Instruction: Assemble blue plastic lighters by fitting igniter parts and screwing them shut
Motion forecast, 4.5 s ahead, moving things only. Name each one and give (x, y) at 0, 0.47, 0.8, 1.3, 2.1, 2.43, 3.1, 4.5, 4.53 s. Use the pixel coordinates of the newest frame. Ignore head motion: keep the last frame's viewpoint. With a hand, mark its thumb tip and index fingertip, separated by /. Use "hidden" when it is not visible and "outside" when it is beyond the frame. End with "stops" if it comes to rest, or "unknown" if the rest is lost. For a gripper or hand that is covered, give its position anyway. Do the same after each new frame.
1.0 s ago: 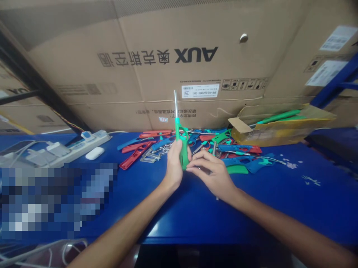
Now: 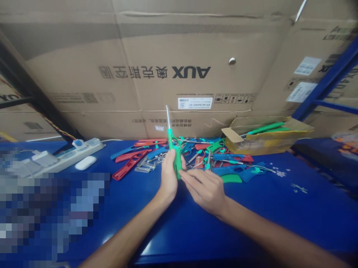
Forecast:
small clear-handled screwdriver: (202, 182) (202, 182) (202, 182) (202, 182) (199, 176) (216, 153) (206, 169) (198, 174) (198, 174)
right hand: (186, 179)/(179, 173) (183, 180)/(179, 173) (183, 182)/(178, 167) (211, 188)/(215, 186) (205, 179)/(207, 176) (219, 150)/(220, 152) (220, 170)/(223, 160) (210, 181)/(204, 164) (210, 181)/(202, 164)

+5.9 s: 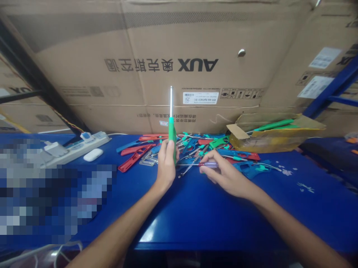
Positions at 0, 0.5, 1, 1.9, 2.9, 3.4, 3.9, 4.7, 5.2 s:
green long-nozzle lighter: (172, 132) (171, 131) (172, 131) (165, 128) stops
left hand: (174, 140)/(177, 149) (172, 140)/(176, 149) (173, 141)/(177, 150) (167, 137)/(171, 147) (170, 139)/(174, 149) stops
right hand: (202, 166)/(202, 164) (201, 164)/(202, 165) (198, 165)/(205, 169) (198, 167)/(197, 165) (201, 163)/(198, 161) (199, 165)/(198, 165) (197, 166)/(199, 167) (199, 169)/(197, 166) (197, 168)/(195, 166)

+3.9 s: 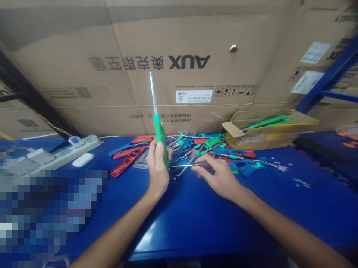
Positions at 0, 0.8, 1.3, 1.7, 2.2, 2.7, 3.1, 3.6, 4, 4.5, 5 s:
green long-nozzle lighter: (159, 129) (159, 128) (159, 128) (167, 125) (160, 124) (168, 129) (170, 136) (166, 134) (167, 134) (166, 126) (197, 172)
small clear-handled screwdriver: (192, 165) (193, 166) (192, 166) (192, 171) (191, 169) (187, 174) (188, 176) (180, 172) (179, 175) hidden hidden
left hand: (161, 142)/(167, 152) (161, 142)/(167, 151) (162, 142)/(167, 148) (156, 141)/(168, 148) (158, 141)/(166, 153) (167, 148)/(176, 153) (171, 149)/(177, 155) (166, 146)/(174, 155) (166, 147)/(174, 154) (163, 141)/(160, 141) (201, 198)/(195, 184)
right hand: (192, 168)/(194, 168) (194, 170)/(193, 167) (192, 169)/(191, 167) (191, 174)/(188, 171) (188, 173)/(188, 171) (187, 174)/(193, 190) (187, 168)/(196, 189) (184, 172)/(180, 176) (178, 169)/(177, 183) (215, 192)/(204, 185) (205, 198)/(201, 179)

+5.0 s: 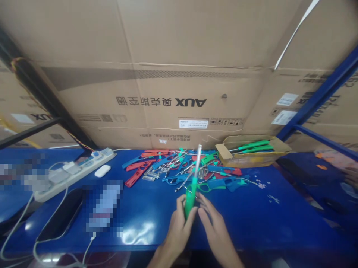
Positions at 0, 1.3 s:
green long-nozzle lighter: (193, 188) (220, 198)
left hand: (195, 209)/(191, 197) (162, 211)/(167, 211)
right hand: (197, 209)/(196, 193) (221, 203)/(225, 210)

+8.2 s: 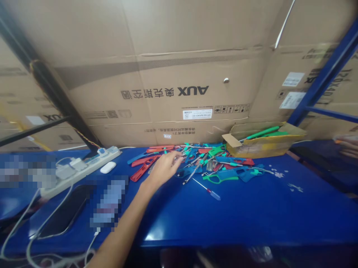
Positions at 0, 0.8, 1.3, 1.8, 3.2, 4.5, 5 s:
blue lighter shell half: hidden (188, 162) (183, 153) (173, 142) (193, 151) (187, 179) (187, 179)
igniter assembly with tube and wires: (193, 172) (193, 172) (196, 172) (210, 169) (214, 164) (206, 169) (193, 157)
left hand: (182, 161)/(182, 162) (182, 170)/(182, 161) (181, 162)/(178, 153) (172, 153)/(171, 149) (189, 166)/(188, 154) (196, 174)/(200, 166) (178, 161)/(180, 161)

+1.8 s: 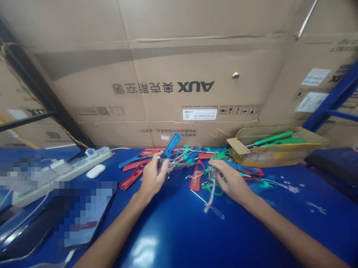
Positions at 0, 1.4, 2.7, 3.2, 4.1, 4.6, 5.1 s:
blue lighter shell half: (170, 147) (193, 161) (184, 197) stops
igniter assembly with tube and wires: (213, 185) (218, 178) (209, 185) (193, 167) (193, 174) (192, 180) (189, 182)
left hand: (169, 160)/(167, 155) (187, 178)/(187, 163) (195, 187)/(200, 178) (174, 171)/(177, 170) (176, 173)/(176, 173) (176, 177)/(177, 177) (177, 177)/(177, 173)
right hand: (216, 173)/(207, 165) (212, 171)/(209, 159) (202, 190)/(198, 179) (204, 184)/(203, 176) (241, 235)/(226, 208) unknown

